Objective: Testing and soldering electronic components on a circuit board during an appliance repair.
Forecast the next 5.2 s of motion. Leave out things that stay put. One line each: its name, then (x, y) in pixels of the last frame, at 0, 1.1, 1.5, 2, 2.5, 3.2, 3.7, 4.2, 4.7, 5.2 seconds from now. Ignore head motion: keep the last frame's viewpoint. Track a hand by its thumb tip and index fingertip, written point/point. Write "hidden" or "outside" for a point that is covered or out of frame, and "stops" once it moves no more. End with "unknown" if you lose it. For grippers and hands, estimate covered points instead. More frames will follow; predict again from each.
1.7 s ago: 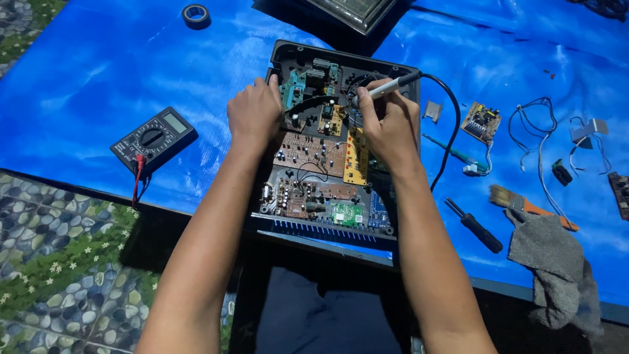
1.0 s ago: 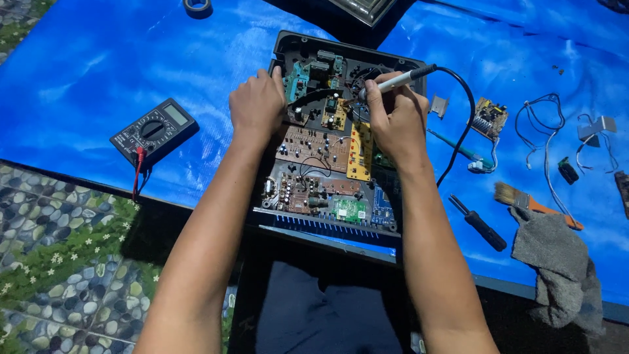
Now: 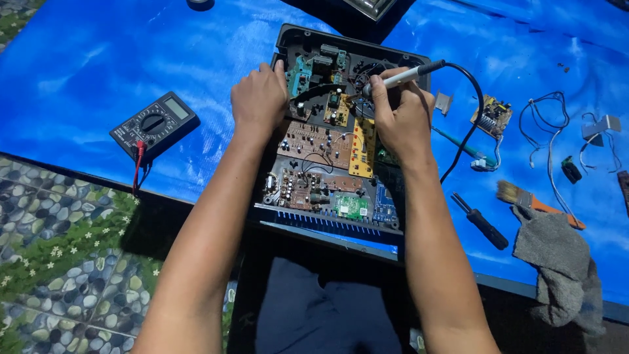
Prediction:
white soldering iron with black cord: (398, 79) (399, 80) (400, 80) (402, 79) (400, 80) (400, 80) (401, 79) (404, 79) (445, 82) (402, 122)
right hand: (374, 79)/(376, 84) (378, 78)/(376, 85) (378, 78)/(376, 85) (377, 78)/(376, 85) (378, 77)/(376, 84) (378, 77)/(377, 85) (379, 77)/(377, 85) (381, 75)/(378, 84) (409, 76)/(399, 89) (376, 117)/(372, 123)

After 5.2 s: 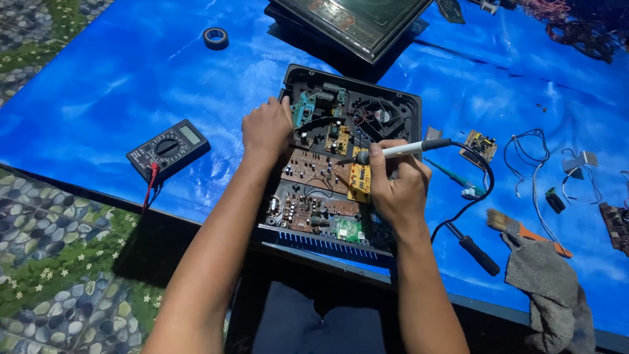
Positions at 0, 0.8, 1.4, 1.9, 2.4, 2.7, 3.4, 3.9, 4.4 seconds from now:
white soldering iron with black cord: (396, 151) (386, 154) stops

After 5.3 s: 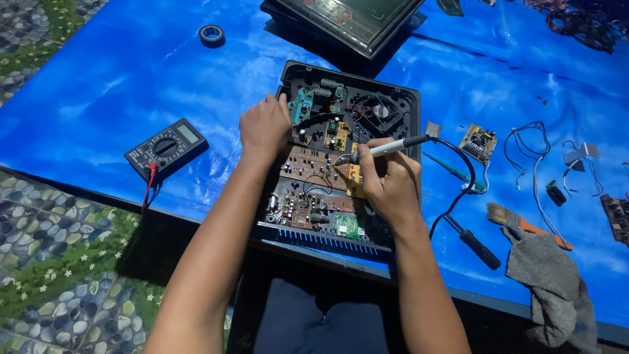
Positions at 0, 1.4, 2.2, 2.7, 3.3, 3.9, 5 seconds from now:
left hand: (285, 97)/(273, 111) (284, 97)/(273, 111) (278, 95)/(273, 113) (159, 193)/(199, 214) (222, 262)/(218, 270) (256, 265)/(228, 263) (247, 257)/(228, 259)

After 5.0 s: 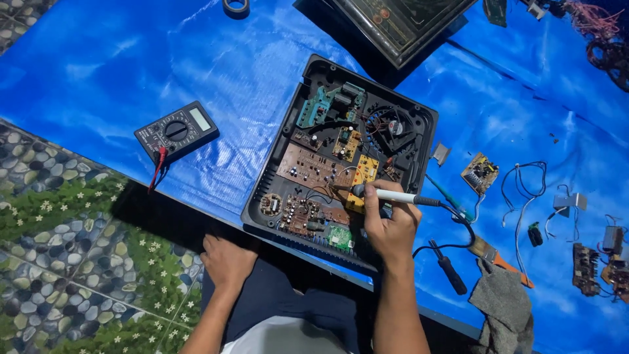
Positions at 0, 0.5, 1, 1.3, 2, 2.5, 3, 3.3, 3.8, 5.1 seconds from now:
white soldering iron with black cord: (389, 195) (390, 194) (392, 195) (392, 195) (391, 195) (391, 195) (392, 194) (392, 194) (457, 200) (451, 181)
left hand: (243, 242)/(224, 240) (243, 241)/(223, 239) (241, 242)/(221, 239) (248, 252)/(213, 239) (243, 253)/(222, 246) (250, 245)/(217, 241) (255, 243)/(212, 240) (248, 247)/(209, 238) (253, 244)/(212, 240) (250, 246)/(215, 242)
right hand: (370, 184)/(366, 187) (372, 184)/(367, 185) (373, 184)/(369, 186) (373, 188)/(372, 187) (373, 188)/(372, 188) (374, 189)/(373, 188) (376, 189)/(374, 187) (377, 189)/(376, 186) (436, 185)/(433, 181) (437, 170)/(435, 166)

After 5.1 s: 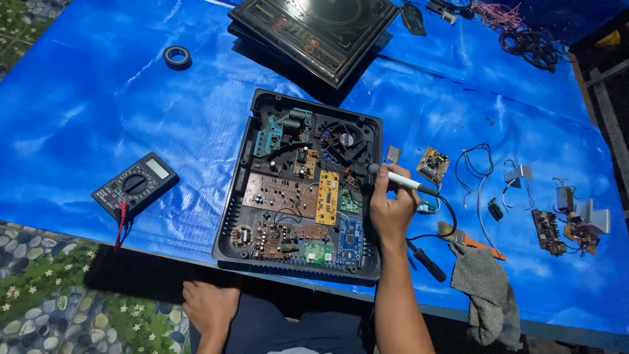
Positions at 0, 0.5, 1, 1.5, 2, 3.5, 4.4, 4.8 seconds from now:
white soldering iron with black cord: (398, 178) (397, 178) (398, 180) (401, 196) (383, 215) stops
left hand: (234, 283)/(197, 287) (238, 280)/(195, 285) (232, 286)/(202, 289) (229, 287)/(200, 288) (232, 286)/(196, 286) (194, 264)/(185, 271) (224, 215)/(225, 206) (222, 215)/(226, 206)
right hand: (384, 171)/(382, 167) (382, 170)/(381, 168) (382, 171)/(381, 168) (382, 186)/(380, 182) (363, 207)/(363, 202) (362, 207)/(361, 202) (366, 202)/(360, 201) (366, 203)/(360, 201)

